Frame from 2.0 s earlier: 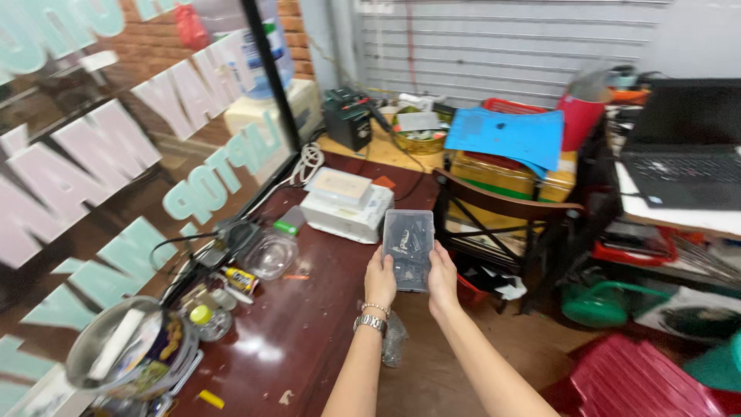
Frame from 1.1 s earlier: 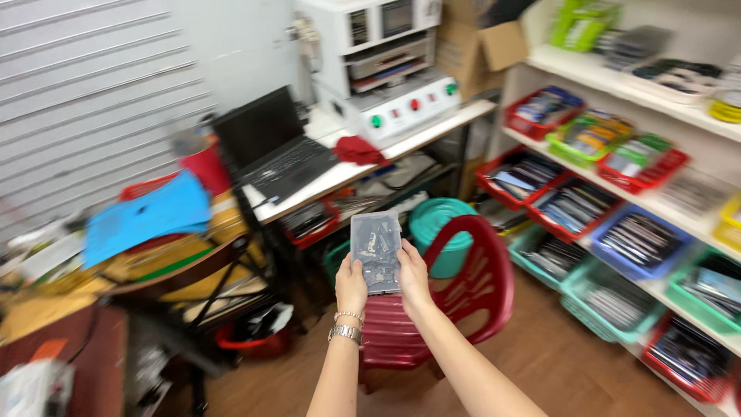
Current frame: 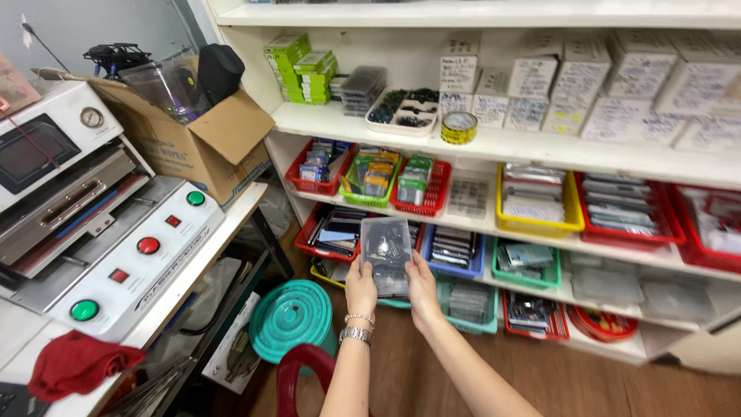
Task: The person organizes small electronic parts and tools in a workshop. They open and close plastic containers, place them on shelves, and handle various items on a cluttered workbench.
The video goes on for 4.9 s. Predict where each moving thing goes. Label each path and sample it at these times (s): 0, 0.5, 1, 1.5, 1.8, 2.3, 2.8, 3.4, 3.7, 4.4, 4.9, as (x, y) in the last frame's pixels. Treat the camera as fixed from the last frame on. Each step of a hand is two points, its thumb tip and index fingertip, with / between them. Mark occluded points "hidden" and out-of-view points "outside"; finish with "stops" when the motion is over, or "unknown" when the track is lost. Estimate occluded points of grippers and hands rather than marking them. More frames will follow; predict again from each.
clear plastic parts case: (386, 255) (383, 193) (363, 133) (345, 111) (345, 115) (347, 118) (362, 92) (362, 92) (362, 92) hidden hidden
left hand: (367, 262)/(365, 254) (368, 203)/(364, 201) (344, 145)/(342, 139) (326, 116)/(324, 110) (327, 112)/(322, 106) (329, 112)/(325, 110) (329, 136)/(331, 133) (349, 196)/(349, 193) (333, 248)/(332, 243) outside outside
right hand: (409, 263)/(410, 251) (411, 195)/(408, 187) (379, 140)/(383, 130) (342, 119)/(357, 103) (344, 119)/(359, 105) (348, 119)/(362, 104) (347, 128)/(354, 115) (362, 188)/(357, 182) (346, 236)/(337, 228) outside outside

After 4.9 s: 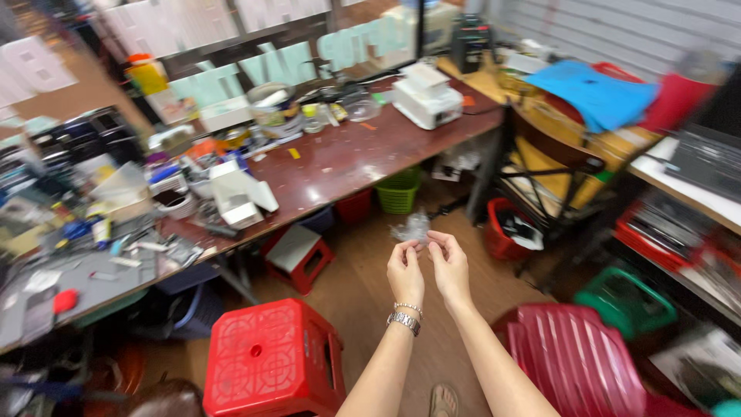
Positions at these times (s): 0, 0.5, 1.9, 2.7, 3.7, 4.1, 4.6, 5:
white cardboard box with handwriting: (237, 195) (237, 195) (246, 213) (266, 211) (267, 195) (268, 201) (269, 208) (254, 197)
left hand: (410, 247)/(417, 243) (366, 182)/(372, 179) (230, 224)/(223, 225) (216, 212)/(225, 213) (255, 211)/(237, 209) (251, 211)/(234, 204) (241, 219)/(238, 214) (232, 214)/(229, 218)
right hand: (432, 243)/(430, 233) (378, 176)/(373, 172) (259, 194)/(265, 195) (270, 192)/(257, 186) (272, 180)/(271, 164) (273, 177)/(274, 185) (281, 185)/(282, 191) (270, 171)/(257, 170)

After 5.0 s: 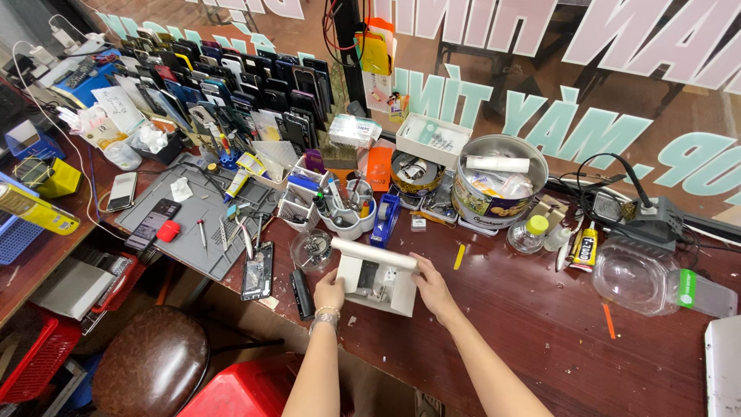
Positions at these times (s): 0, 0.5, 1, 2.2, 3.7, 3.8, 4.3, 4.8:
white cardboard box with handwriting: (376, 279) (372, 285) (375, 278) outside hidden hidden hidden hidden
left hand: (340, 275)/(339, 268) (349, 260)/(346, 261) (361, 277)/(356, 273) outside unknown
right hand: (415, 279)/(403, 264) (415, 290)/(395, 276) (397, 285)/(397, 273) outside unknown

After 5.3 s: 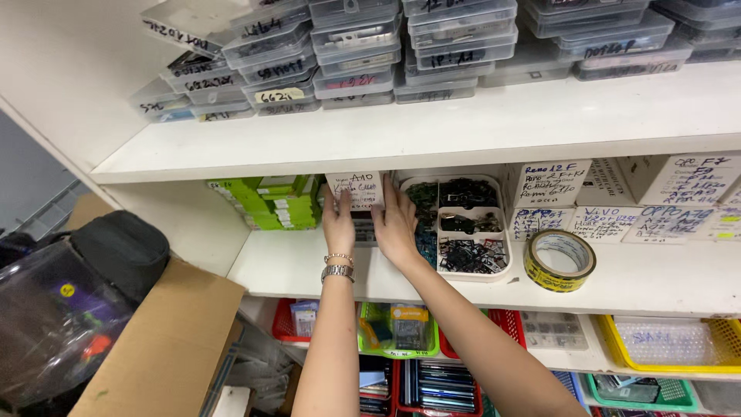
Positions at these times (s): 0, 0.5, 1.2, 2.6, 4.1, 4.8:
white cardboard box with handwriting: (355, 190) (380, 176) (380, 176) hidden hidden hidden
left hand: (345, 192)/(326, 182) (375, 233)/(362, 226) (632, 341)/(630, 336) unknown
right hand: (373, 211)/(389, 179) (403, 231)/(422, 200) (671, 362)/(677, 334) unknown

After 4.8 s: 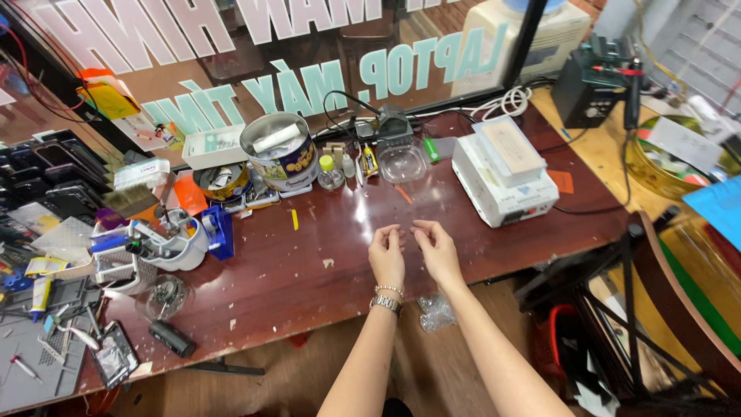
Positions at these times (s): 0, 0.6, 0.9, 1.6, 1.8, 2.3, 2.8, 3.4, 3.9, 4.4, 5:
yellow glue tube: (368, 161) (368, 161) (363, 165) (366, 174) (368, 176) (400, 175) (387, 174) stops
white toothbrush: (358, 168) (358, 168) (358, 168) (358, 168) (358, 168) (358, 168) (358, 168) (377, 157) (409, 164) (382, 162) (382, 162)
clear plastic tray: (401, 162) (401, 162) (401, 162) (401, 162) (405, 165) (403, 180) (403, 169) (411, 163) (402, 174) (390, 181) (390, 170)
left hand: (394, 231)/(399, 229) (364, 179)/(358, 179) (372, 177)/(364, 177) (372, 190)/(361, 181) (379, 186)/(368, 182) (408, 184)/(403, 180) (378, 178)/(368, 168) (393, 176)/(383, 171) (389, 181)/(376, 170) (367, 195)/(364, 189) (375, 183)/(368, 181)
right hand: (418, 233)/(415, 224) (391, 183)/(390, 182) (390, 183)/(391, 176) (395, 184)/(395, 183) (389, 176)/(388, 176) (409, 181)/(411, 178) (409, 165)/(411, 157) (387, 172)/(387, 171) (416, 176)/(421, 167) (411, 177)/(420, 173) (392, 174)/(391, 161)

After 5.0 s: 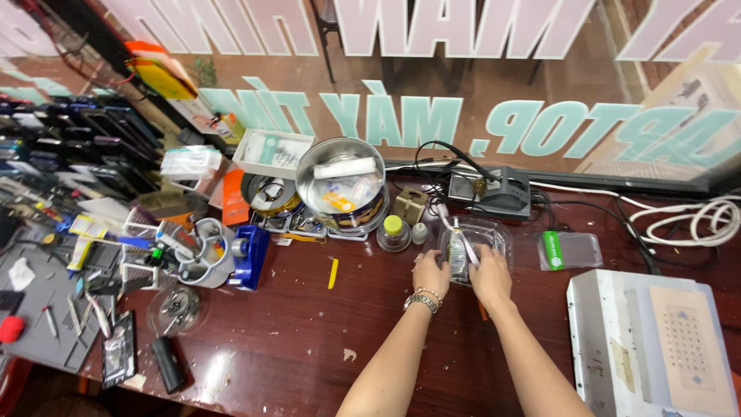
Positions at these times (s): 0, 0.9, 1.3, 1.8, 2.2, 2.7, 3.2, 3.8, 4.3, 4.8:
black cylindrical tool: (169, 364) (169, 364) (169, 364) (175, 337) (162, 303) (144, 216) (103, 176) (115, 203) (170, 214) (157, 219)
left hand: (446, 263)/(439, 253) (331, 265)/(333, 261) (230, 294)/(233, 288) (193, 333)/(165, 326) (174, 291)/(178, 283) (182, 248)/(189, 243) (142, 229)/(151, 229) (175, 242)/(179, 236) (203, 252)/(199, 240) (158, 241)/(159, 236)
right hand: (472, 265)/(479, 247) (340, 263)/(340, 250) (244, 292)/(247, 281) (202, 343)/(206, 330) (166, 320)/(174, 293) (175, 204)/(191, 196) (140, 163)/(156, 153) (149, 202)/(161, 178) (191, 220)/(204, 194) (198, 218)/(205, 202)

